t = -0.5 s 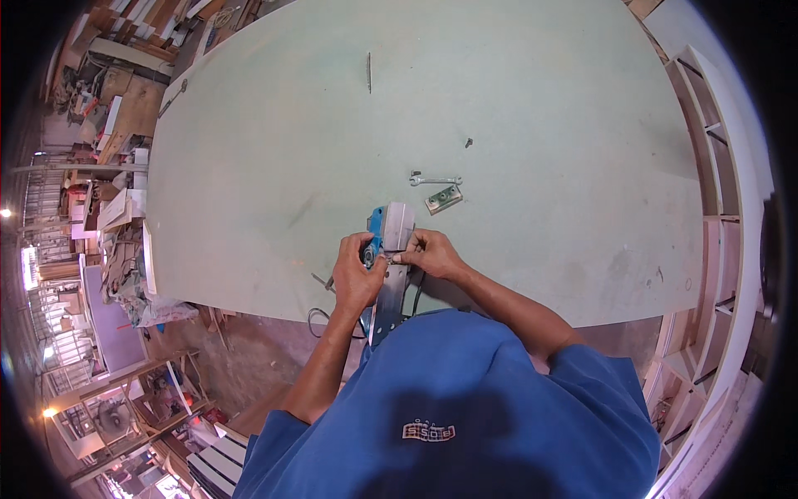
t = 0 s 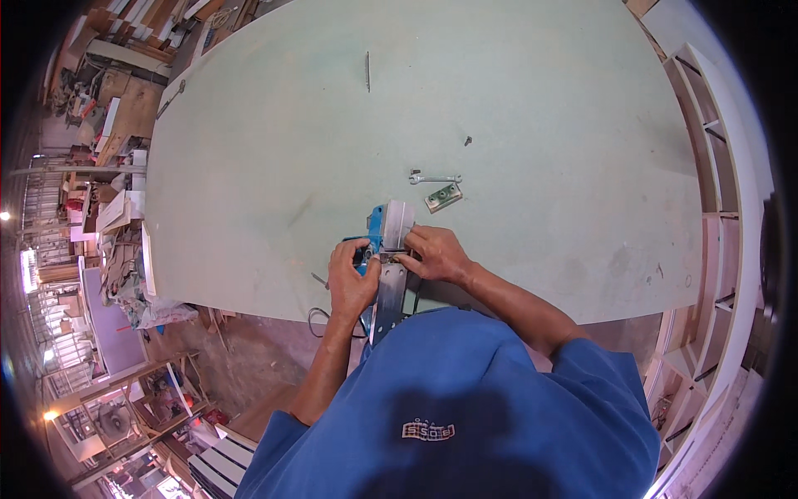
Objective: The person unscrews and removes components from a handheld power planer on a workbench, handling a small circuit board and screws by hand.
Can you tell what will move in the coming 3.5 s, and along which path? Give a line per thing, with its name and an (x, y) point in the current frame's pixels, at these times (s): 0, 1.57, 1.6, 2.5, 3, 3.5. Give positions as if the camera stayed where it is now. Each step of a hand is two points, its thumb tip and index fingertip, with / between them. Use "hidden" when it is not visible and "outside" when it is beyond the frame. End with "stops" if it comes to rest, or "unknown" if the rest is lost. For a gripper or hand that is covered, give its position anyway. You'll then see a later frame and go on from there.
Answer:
blue and silver power planer: (388, 264) (385, 266) (385, 266) (388, 263) (384, 265) (355, 246)
left hand: (371, 259)/(365, 244) (376, 272)/(368, 259) (376, 272)/(368, 259) (382, 275)/(376, 256) (375, 273)/(346, 253) (350, 233)/(349, 201)
right hand: (400, 259)/(414, 249) (397, 263)/(387, 256) (395, 262)/(386, 256) (414, 252)/(412, 244) (399, 257)/(415, 242) (397, 238)/(399, 199)

